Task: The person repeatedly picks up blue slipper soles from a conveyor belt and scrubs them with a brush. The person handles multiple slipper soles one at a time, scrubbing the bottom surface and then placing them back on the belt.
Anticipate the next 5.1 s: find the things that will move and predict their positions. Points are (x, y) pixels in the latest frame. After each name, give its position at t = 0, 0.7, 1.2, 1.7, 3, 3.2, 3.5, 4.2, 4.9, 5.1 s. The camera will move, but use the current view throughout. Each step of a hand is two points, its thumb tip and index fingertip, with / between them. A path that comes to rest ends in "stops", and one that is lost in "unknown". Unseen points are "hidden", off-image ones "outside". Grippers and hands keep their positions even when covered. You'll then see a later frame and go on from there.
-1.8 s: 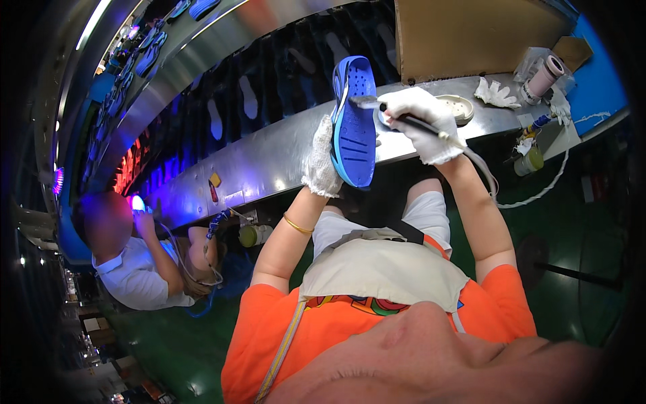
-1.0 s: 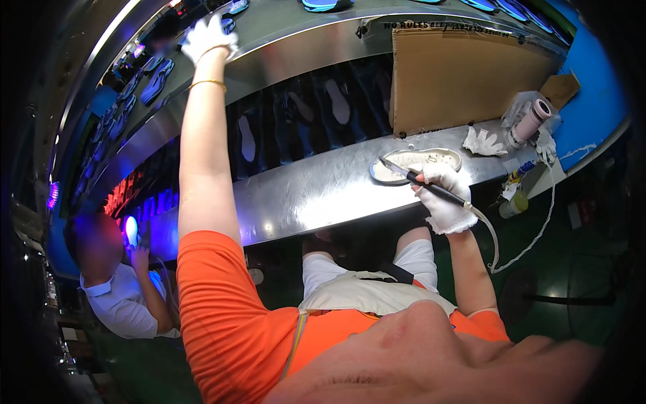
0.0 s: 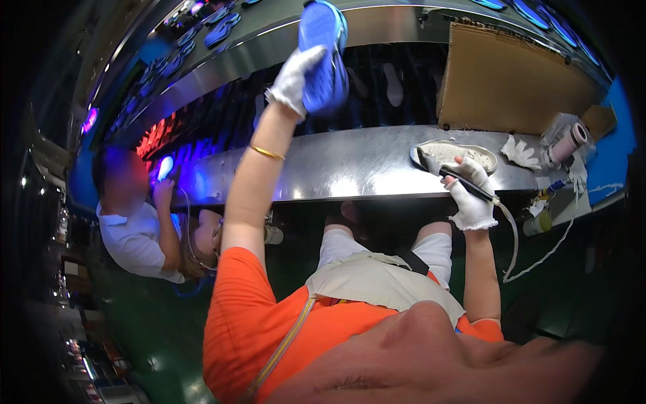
blue slipper sole: (323, 58) (365, 192) (368, 196) (378, 200) (370, 169) (359, 159) (355, 147) (387, 151) (382, 160) (379, 159)
black-handled brush with hose: (456, 178) (416, 176) (398, 215) (409, 183) (402, 212) (409, 201) (414, 194) (417, 201) (420, 189) (423, 189)
left hand: (320, 50)/(327, 45) (327, 164)/(374, 158) (333, 162)/(383, 159) (348, 171)/(381, 166) (337, 161)/(391, 160) (322, 157)/(380, 144) (315, 148)/(381, 134) (367, 136)/(400, 146) (386, 131)/(399, 150) (378, 126)/(394, 143)
right hand: (448, 180)/(455, 161) (405, 180)/(407, 168) (396, 214)/(395, 211) (396, 189)/(400, 179) (391, 213)/(396, 207) (395, 207)/(400, 204) (403, 195)/(404, 194) (402, 211)/(401, 204) (411, 198)/(411, 192) (413, 199)/(413, 193)

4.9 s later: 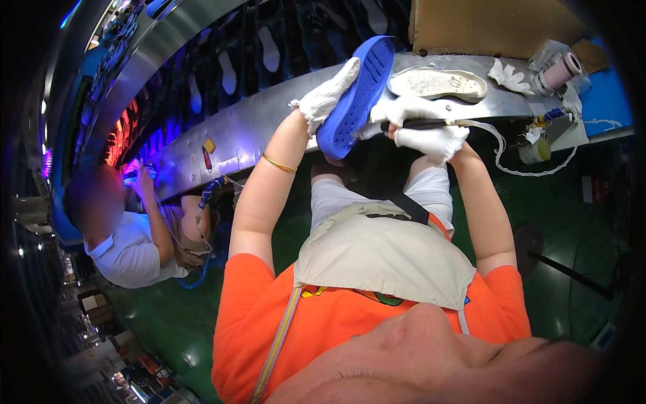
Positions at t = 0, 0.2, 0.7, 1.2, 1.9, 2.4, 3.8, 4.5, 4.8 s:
blue slipper sole: (356, 97) (351, 96) (352, 110) (373, 125) (363, 114) (353, 104) (367, 63) (391, 97) (385, 110)
black-handled brush with hose: (408, 125) (412, 124) (410, 117) (427, 109) (400, 141) (411, 128) (410, 146) (415, 126) (424, 123)
left hand: (355, 62)/(375, 82) (344, 59)/(367, 75) (340, 105)/(356, 92) (340, 93)/(379, 87) (328, 90)/(371, 87) (313, 91)/(358, 80) (325, 54)/(377, 56) (383, 73)/(398, 89) (387, 79)/(400, 97)
right hand: (398, 136)/(398, 130) (401, 137)/(400, 130) (402, 124)/(401, 109) (416, 113)/(417, 102) (386, 143)/(387, 130) (398, 136)/(396, 125) (398, 154)/(398, 144) (402, 141)/(400, 132) (417, 138)/(414, 127)

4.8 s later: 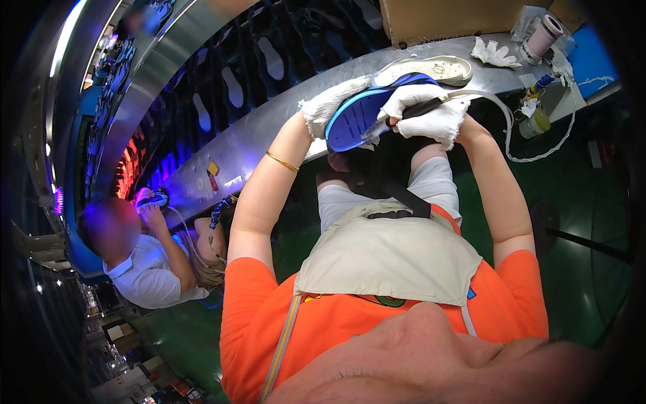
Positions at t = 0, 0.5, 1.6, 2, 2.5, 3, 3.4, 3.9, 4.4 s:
blue slipper sole: (371, 109) (344, 83) (362, 100) (346, 85) outside outside outside hidden hidden
blue slipper sole: hidden hidden (164, 5) (164, 5) (164, 5) (160, 1) (159, 17) (246, 77) (352, 148)
black-handled brush with hose: (406, 114) (389, 137) (404, 73) (402, 98) (439, 83) (424, 93) (411, 91) (426, 105) (393, 104)
left hand: (364, 79)/(381, 94) (310, 82)/(350, 75) (328, 96)/(365, 85) (312, 77)/(351, 71) outside (179, 6)/(161, 18) (158, 4)/(155, 12) (240, 62)/(260, 53) (301, 114)/(354, 97)
right hand: (401, 130)/(397, 121) (375, 141)/(372, 135) (385, 78)/(384, 69) (393, 98)/(388, 90) (426, 88)/(430, 81) (415, 100)/(414, 89) (406, 101)/(405, 91) (413, 109)/(414, 90) (378, 111)/(376, 100)

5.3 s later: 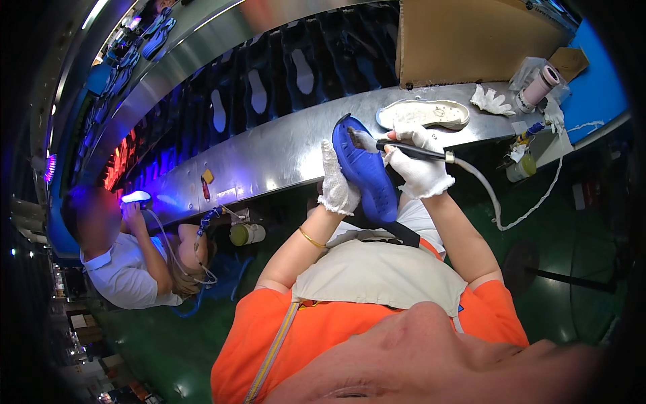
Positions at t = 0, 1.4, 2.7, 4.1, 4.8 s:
blue slipper sole: (365, 170) (338, 125) (354, 122) (366, 160) (349, 141)
black-handled brush with hose: (404, 148) (398, 165) (395, 165) (400, 139) (385, 175)
left hand: (324, 141)/(360, 133) (294, 131)/(360, 109) (344, 90)/(367, 110) (340, 135)/(372, 132) (314, 125)/(355, 117)
right hand: (384, 154)/(386, 141) (383, 172)/(387, 166) (385, 177)/(381, 170) (383, 145)/(386, 135) (374, 178)/(374, 169)

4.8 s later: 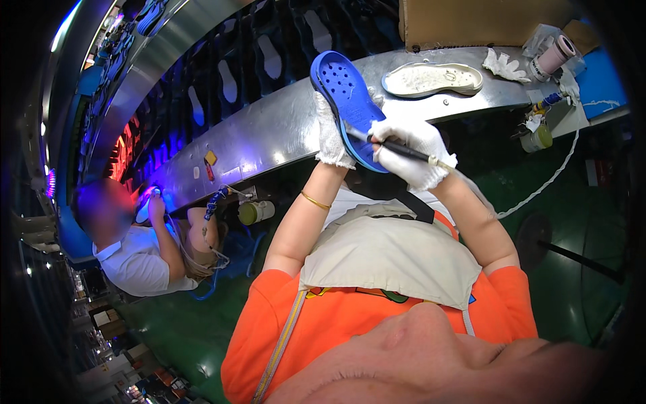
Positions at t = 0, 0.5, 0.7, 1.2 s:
blue slipper sole: (350, 111) (354, 93) (349, 87) (351, 78)
black-handled brush with hose: (392, 146) (400, 140) (403, 135) (400, 148)

